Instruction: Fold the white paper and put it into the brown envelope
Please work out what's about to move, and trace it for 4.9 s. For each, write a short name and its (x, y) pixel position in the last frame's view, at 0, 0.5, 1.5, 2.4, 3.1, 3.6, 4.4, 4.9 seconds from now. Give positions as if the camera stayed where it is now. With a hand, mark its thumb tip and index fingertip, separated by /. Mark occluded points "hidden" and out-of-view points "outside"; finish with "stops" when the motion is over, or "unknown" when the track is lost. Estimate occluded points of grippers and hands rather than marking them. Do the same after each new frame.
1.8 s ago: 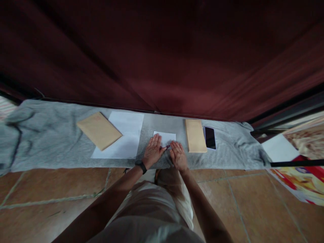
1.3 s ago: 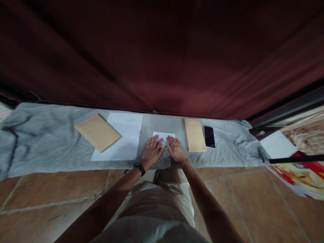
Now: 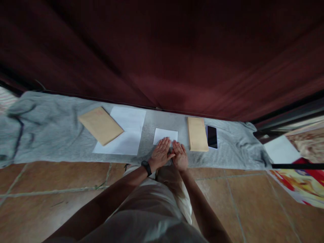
left hand: (173, 155)/(171, 141) (163, 148)/(159, 136) (162, 135)/(162, 130) (154, 140)/(154, 128) (164, 153)/(161, 142) (166, 146)/(168, 138) (162, 147)/(162, 137) (163, 147)/(162, 137)
right hand: (172, 152)/(172, 143) (173, 151)/(172, 143) (174, 142)/(171, 138) (164, 152)/(164, 143) (165, 149)/(165, 141) (169, 148)/(169, 139) (165, 145)/(164, 137) (166, 141)/(167, 133)

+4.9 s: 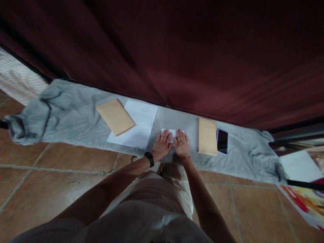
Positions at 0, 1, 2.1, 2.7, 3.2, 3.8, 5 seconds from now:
left hand: (171, 144)/(171, 134) (168, 143)/(168, 134) (163, 143)/(164, 138) (168, 146)/(171, 139) (169, 149)/(172, 143) (167, 148)/(169, 143) (166, 150)/(169, 145)
right hand: (175, 139)/(176, 132) (176, 146)/(177, 138) (180, 146)/(181, 139) (181, 147)/(180, 140) (171, 152)/(170, 144) (179, 152)/(179, 144) (164, 137)/(163, 132)

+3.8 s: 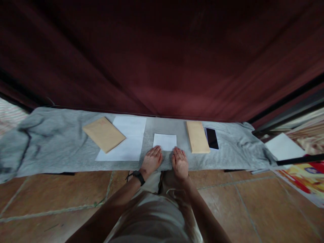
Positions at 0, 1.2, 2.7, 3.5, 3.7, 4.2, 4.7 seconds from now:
left hand: (161, 155)/(163, 150) (161, 157)/(162, 152) (168, 156)/(169, 149) (168, 156)/(166, 144) (163, 153)/(161, 142) (176, 152)/(176, 143) (170, 147)/(168, 137)
right hand: (174, 156)/(173, 149) (156, 144)/(155, 140) (174, 155)/(172, 149) stops

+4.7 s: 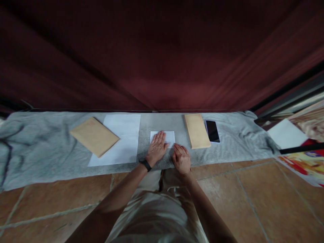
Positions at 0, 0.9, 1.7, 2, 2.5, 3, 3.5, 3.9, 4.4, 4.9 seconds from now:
left hand: (167, 144)/(165, 134) (164, 144)/(161, 135) (152, 146)/(152, 138) (151, 147)/(153, 139) (152, 144)/(151, 137) (155, 146)/(153, 142) (153, 145)/(153, 139) (154, 143)/(154, 143) (153, 139)/(152, 139) (156, 146)/(155, 147)
right hand: (174, 154)/(172, 146) (175, 153)/(172, 146) (172, 152)/(168, 144) (168, 152)/(166, 145) (169, 153)/(166, 145) (168, 150)/(163, 142) (169, 144)/(164, 141) (172, 138)/(167, 135) (174, 140)/(170, 138) (155, 150)/(155, 141)

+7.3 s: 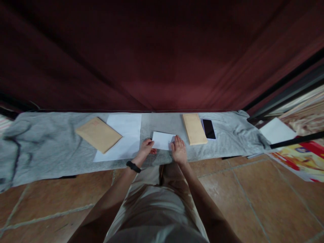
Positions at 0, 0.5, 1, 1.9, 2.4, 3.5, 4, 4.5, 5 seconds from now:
brown envelope: (99, 134) (99, 134) (99, 134) (99, 134) (99, 134) (98, 135) (104, 138) (110, 142) (117, 147)
left hand: (156, 141)/(155, 144) (157, 140)/(155, 143) (156, 138)/(155, 140) (153, 144)/(158, 143) (153, 148)/(161, 145) (109, 146)/(96, 146) unknown
right hand: (172, 144)/(175, 137) (176, 140)/(173, 142) (174, 142)/(173, 143) (180, 139)/(177, 138) (167, 148)/(166, 140) stops

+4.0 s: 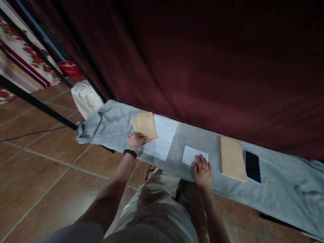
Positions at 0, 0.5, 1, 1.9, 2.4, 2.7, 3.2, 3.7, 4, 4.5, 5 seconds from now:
brown envelope: (147, 132) (152, 137) (157, 144) (161, 144) (161, 144) (161, 144) (161, 144) (161, 144) (161, 144) (166, 145) (171, 151)
right hand: (195, 165)/(196, 156) (196, 165)/(196, 156) (196, 165)/(197, 156) (197, 165)/(197, 156) (189, 160)/(188, 153) (180, 155)/(178, 153) (182, 155)/(180, 150) (182, 155)/(182, 150) (180, 155)/(181, 148) (186, 157)/(182, 155) (191, 164)/(188, 165)

